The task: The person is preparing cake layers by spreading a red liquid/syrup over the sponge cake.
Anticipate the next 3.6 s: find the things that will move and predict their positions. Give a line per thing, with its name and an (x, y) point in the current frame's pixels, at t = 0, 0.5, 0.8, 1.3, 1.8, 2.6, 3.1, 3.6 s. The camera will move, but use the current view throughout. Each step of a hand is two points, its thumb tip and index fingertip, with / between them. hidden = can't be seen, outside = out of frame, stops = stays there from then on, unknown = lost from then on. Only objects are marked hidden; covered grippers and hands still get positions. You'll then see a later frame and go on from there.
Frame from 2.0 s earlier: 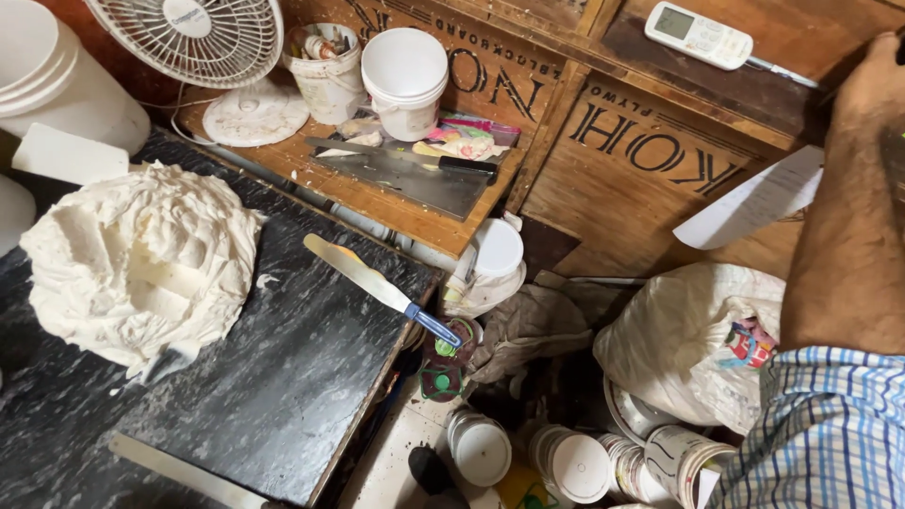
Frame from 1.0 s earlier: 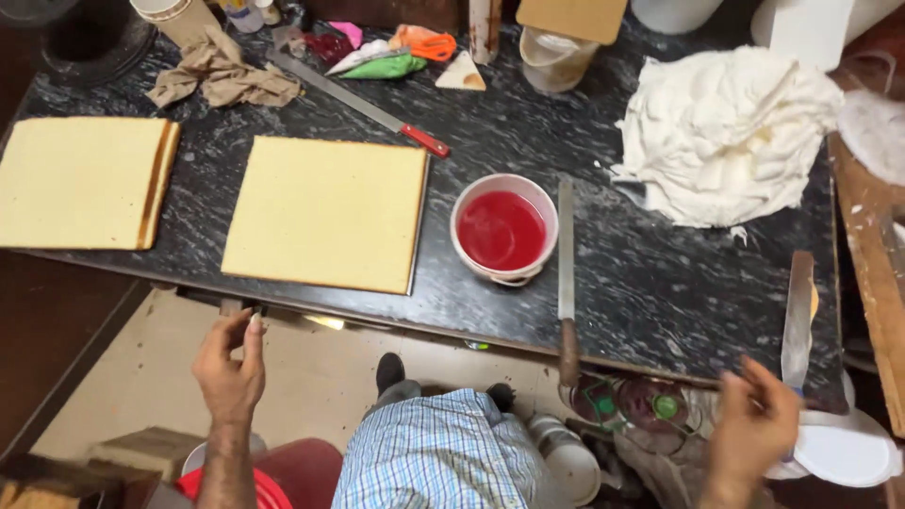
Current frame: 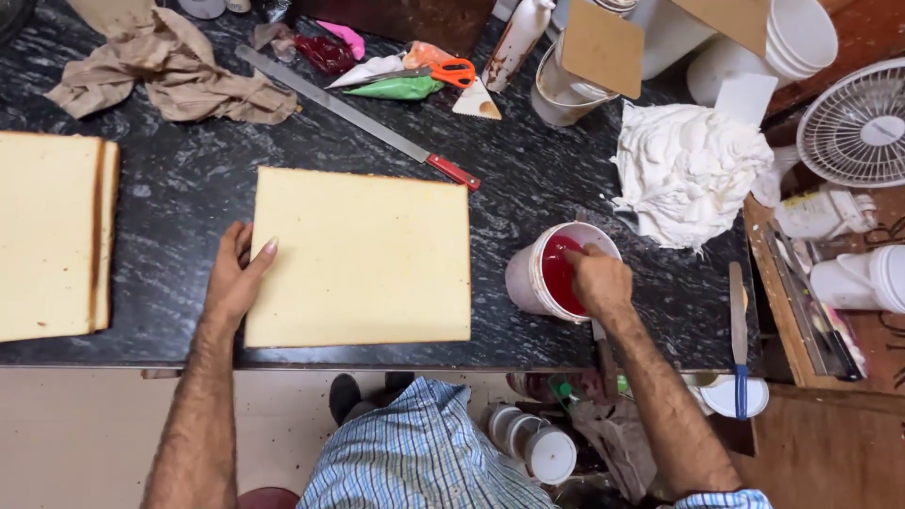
white plastic tub of red syrup: (560, 271) (560, 271) (560, 271) (560, 271) (560, 271) (560, 271) (571, 254) (588, 256)
small clear plastic cup: (568, 257) (566, 249) (565, 268) (567, 258) (566, 264) (570, 247) (622, 229) (605, 240)
left hand: (279, 244)/(244, 221) (309, 257)/(270, 224) (299, 251)/(269, 218) (304, 244)/(269, 215) (303, 245)/(276, 218) (310, 247)/(281, 219) (536, 270)/(511, 236) (562, 259)/(546, 234)
right hand: (581, 266)/(570, 251) (570, 253)/(566, 237) (569, 280)/(556, 265) (571, 274)/(560, 259) (574, 273)/(564, 254) (581, 260)/(570, 244) (643, 243)/(646, 223) (605, 251)/(604, 236)

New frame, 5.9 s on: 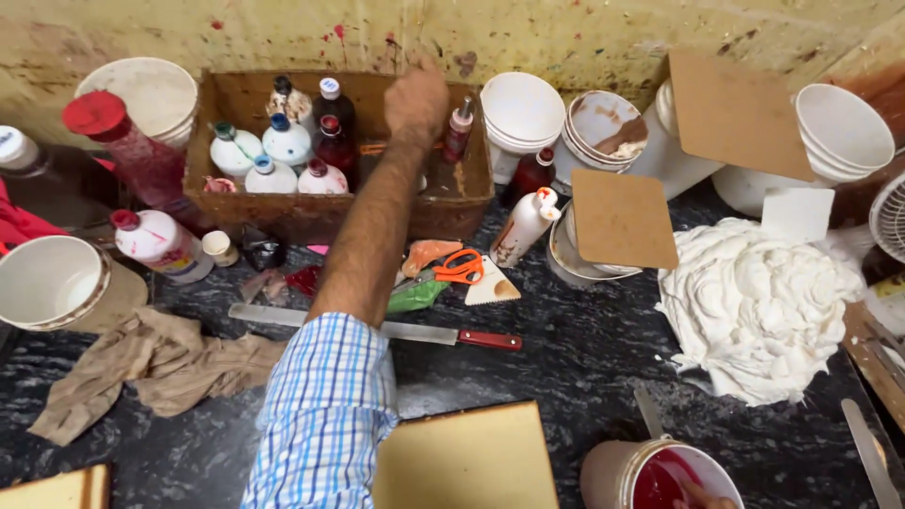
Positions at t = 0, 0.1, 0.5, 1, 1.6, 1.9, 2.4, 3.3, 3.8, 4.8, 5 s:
small clear plastic cup: hidden (682, 486) (666, 450) (675, 448) (676, 444) (671, 441) (654, 446) (645, 437) (646, 436) (653, 439) (654, 443)
white flip-top bottle with red label: hidden hidden (425, 202) (394, 338) (442, 365) (436, 355) (496, 398) (561, 358) (565, 352) (558, 357) (546, 413)
left hand: (439, 76)/(423, 73) (442, 72)/(428, 67) (408, 138)/(382, 132) (394, 323)/(398, 305) (431, 327)/(428, 308) (428, 319)/(425, 310) (530, 395)/(547, 355) (592, 409)/(617, 394) (593, 410)/(617, 392) (597, 408)/(611, 395) (578, 440)/(610, 404)

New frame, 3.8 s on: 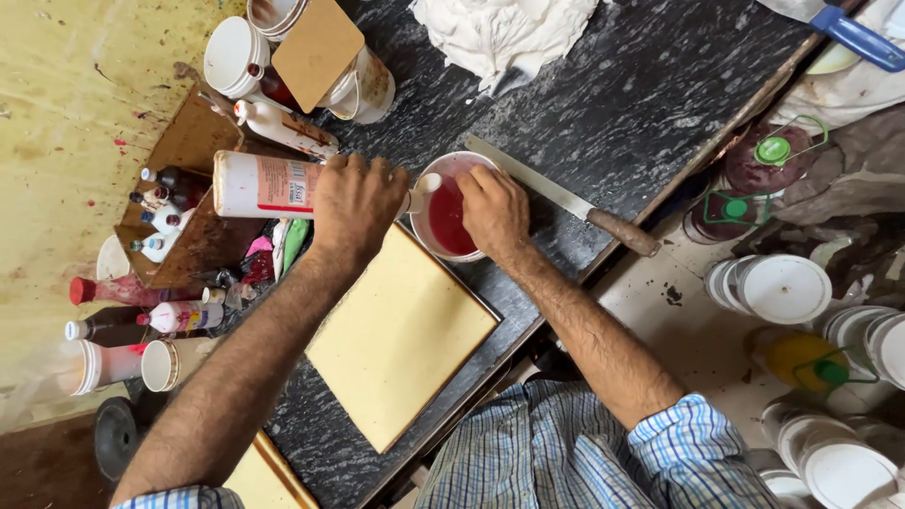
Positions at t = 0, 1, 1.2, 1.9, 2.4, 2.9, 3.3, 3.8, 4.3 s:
small clear plastic cup: (464, 188) (473, 184) (460, 191) (480, 190) (458, 197) (456, 199) (425, 208) (408, 214) (412, 214)
white flip-top bottle with red label: (304, 188) (315, 194) (342, 246) (86, 255) (97, 155) (108, 191) (108, 191) (108, 191) hidden
left hand: (372, 213)/(383, 180) (387, 205)/(393, 183) (381, 245)/(382, 196) (49, 222)/outside (78, 131)/(13, 127) (138, 244)/(97, 236) (297, 473)/(275, 476) (362, 496)/(337, 485) (365, 474)/(315, 452)
right hand: (466, 186)/(459, 176) (477, 183)/(470, 175) (472, 185)/(462, 174) (490, 207)/(474, 193) (461, 211)/(457, 192) (460, 216)/(451, 202) (443, 221)/(424, 213) (424, 222)/(408, 212) (423, 212)/(410, 196)

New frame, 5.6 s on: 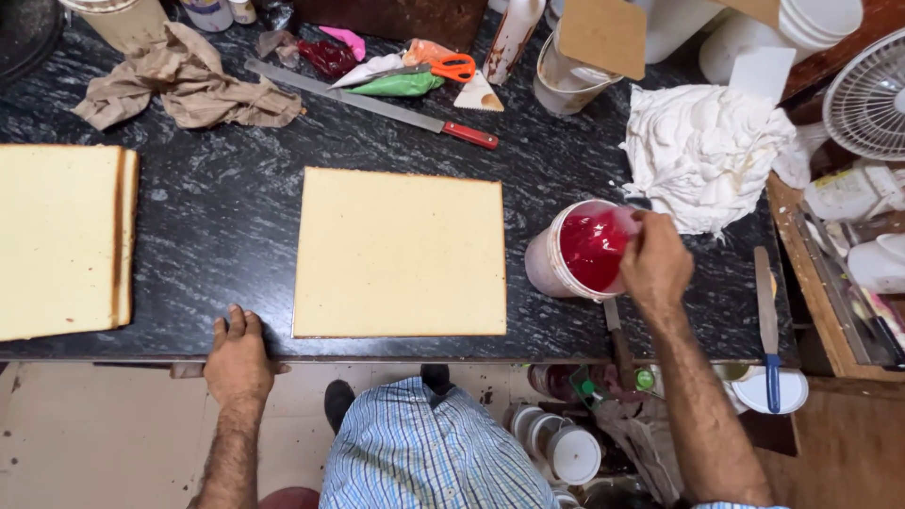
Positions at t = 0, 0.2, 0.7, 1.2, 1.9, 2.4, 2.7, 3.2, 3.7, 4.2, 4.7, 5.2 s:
small clear plastic cup: (617, 229) (620, 223) (583, 242) (592, 240) (441, 276) (344, 286) (336, 273) (332, 220) (316, 162) (360, 152) (469, 160) (463, 172)
left hand: (281, 372)/(248, 312) (288, 367)/(252, 309) (331, 361)/(259, 291) (337, 363)/(269, 295) (338, 351)/(281, 282) (320, 348)/(272, 276) (318, 344)/(272, 272) (316, 305)/(271, 238) (315, 255)/(266, 194) (341, 254)/(281, 186) (429, 271)/(385, 195) (417, 286)/(388, 212)
right hand: (634, 237)/(635, 221) (631, 234)/(631, 216) (584, 249)/(570, 235) (624, 252)/(614, 230) (468, 276)/(462, 256) (367, 286)/(369, 264) (358, 272)/(360, 251) (353, 218)/(353, 200) (338, 162)/(333, 145) (380, 152)/(378, 135) (488, 163)/(489, 148) (483, 175)/(482, 159)

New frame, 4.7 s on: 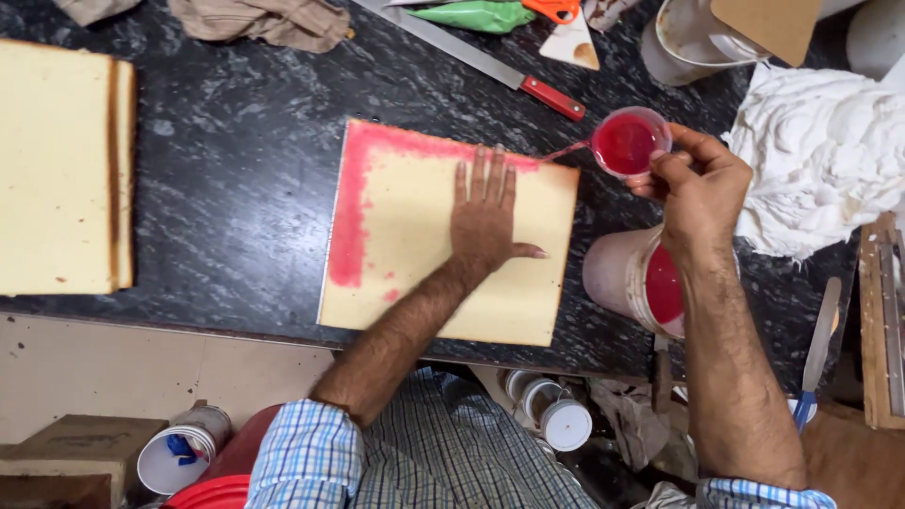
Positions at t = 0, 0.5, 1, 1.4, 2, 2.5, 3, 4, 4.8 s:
small clear plastic cup: (631, 143) (622, 158) (502, 117) (600, 143) (598, 177) (542, 169) (639, 217) (688, 262) (706, 283)
left hand: (543, 258)/(506, 163) (528, 272)/(506, 184) (433, 211)/(357, 132) (506, 240)/(461, 141) (495, 271)/(465, 180) (465, 242)/(404, 155) (552, 340)/(550, 245) (567, 351)/(548, 255) (572, 375)/(546, 285)
right hand: (659, 153)/(660, 131) (651, 167)/(651, 145) (534, 124)/(531, 97) (629, 150)/(629, 129) (629, 182)/(633, 161) (575, 174)/(576, 154) (648, 229)/(656, 207) (691, 275)/(683, 254) (734, 301)/(728, 274)

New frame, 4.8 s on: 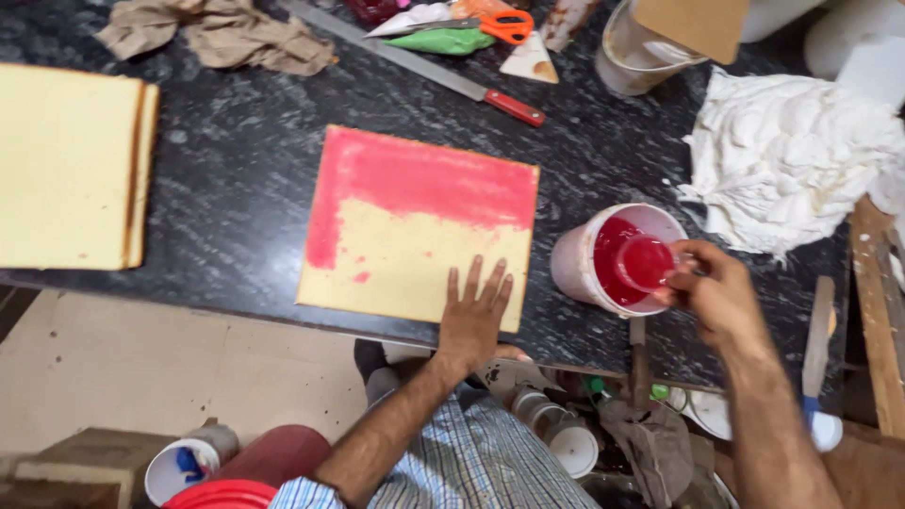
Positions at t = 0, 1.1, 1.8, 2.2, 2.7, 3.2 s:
small clear plastic cup: (646, 263) (411, 177) (564, 204) (503, 210) (410, 193) (547, 229)
left hand: (520, 357)/(495, 270) (376, 244)/(328, 172) (486, 306)/(463, 213) (417, 286)/(386, 204) (374, 263)/(318, 185) (482, 336)/(462, 239)
right hand: (672, 279)/(665, 254) (433, 173)/(431, 157) (585, 208)/(587, 191) (526, 210)/(526, 193) (433, 191)/(433, 172) (572, 236)/(572, 218)

